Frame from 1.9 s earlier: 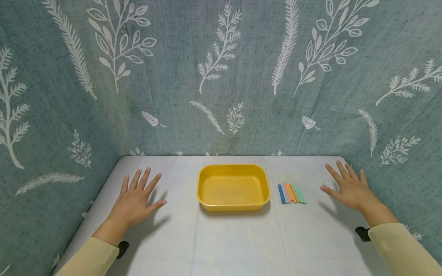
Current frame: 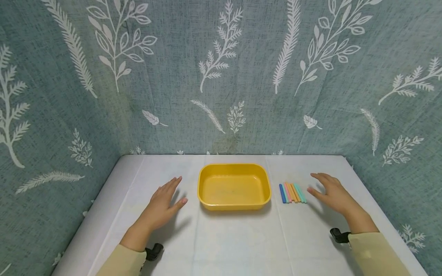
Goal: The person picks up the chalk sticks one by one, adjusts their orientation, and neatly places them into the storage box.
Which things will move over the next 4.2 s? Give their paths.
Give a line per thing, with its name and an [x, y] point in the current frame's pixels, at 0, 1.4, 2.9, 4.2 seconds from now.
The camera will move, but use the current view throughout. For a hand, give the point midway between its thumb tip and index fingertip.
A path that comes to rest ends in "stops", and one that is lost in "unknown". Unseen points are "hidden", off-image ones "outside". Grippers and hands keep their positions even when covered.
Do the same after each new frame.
left hand: [179, 187] [197, 184] [199, 189] unknown
right hand: [303, 181] [292, 185] [293, 189] [295, 184]

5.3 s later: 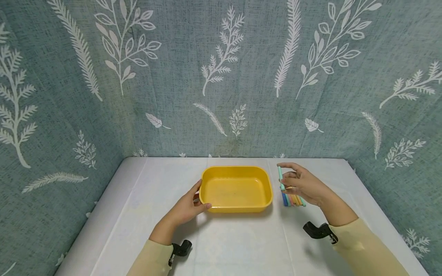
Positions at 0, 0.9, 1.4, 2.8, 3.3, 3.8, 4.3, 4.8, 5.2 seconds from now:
mint green chalk stick: [281, 178] [249, 177] [236, 181] [219, 190] stops
right hand: [272, 172] [241, 172] [228, 175] [211, 187] [212, 188] [211, 188] [211, 189] [214, 187] [216, 183]

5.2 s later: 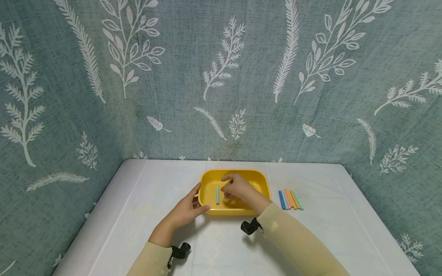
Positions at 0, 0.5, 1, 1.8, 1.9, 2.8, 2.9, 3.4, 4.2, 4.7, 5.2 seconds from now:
right hand: [215, 185] [222, 180] [235, 176] [274, 173] [279, 173] [290, 184] [290, 185] [291, 192] [289, 194] [290, 196] [293, 196]

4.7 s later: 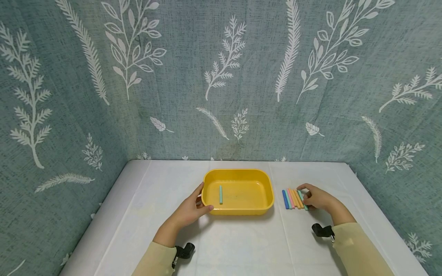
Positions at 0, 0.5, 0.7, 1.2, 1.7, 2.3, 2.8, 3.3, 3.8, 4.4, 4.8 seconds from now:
mint green chalk stick: [303, 199] [306, 201] [306, 200] [305, 195] [300, 187] [290, 182] [276, 178] [259, 178] [246, 180] [234, 184] [230, 188]
right hand: [293, 195] [296, 195] [297, 193] [295, 188] [292, 181] [282, 175] [268, 171] [252, 172] [238, 174] [227, 179] [223, 182]

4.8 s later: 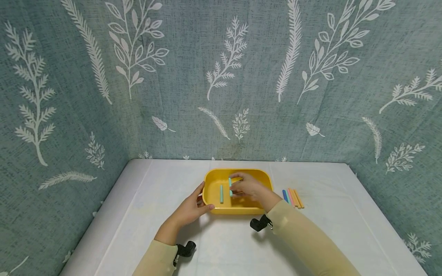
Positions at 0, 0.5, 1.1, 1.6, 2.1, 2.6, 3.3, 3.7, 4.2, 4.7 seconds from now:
mint green chalk stick: [231, 187] [228, 191] [226, 193] stops
right hand: [223, 182] [220, 186] [218, 188] [218, 188] [218, 189] [219, 189] [220, 188] [222, 185] [234, 180] [259, 180]

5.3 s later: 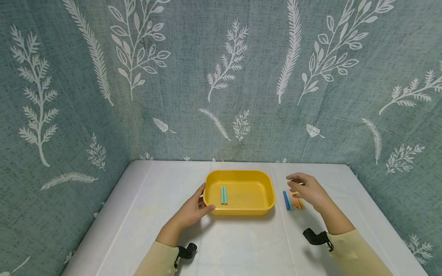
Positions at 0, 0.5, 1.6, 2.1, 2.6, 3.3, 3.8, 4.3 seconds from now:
yellow-orange chalk stick: [301, 204] [301, 204] [301, 204] [299, 200] [300, 199] [301, 195] [294, 188] [283, 182]
right hand: [280, 180] [288, 182] [291, 191] [291, 193] [291, 194] [292, 188] [285, 181] [274, 175]

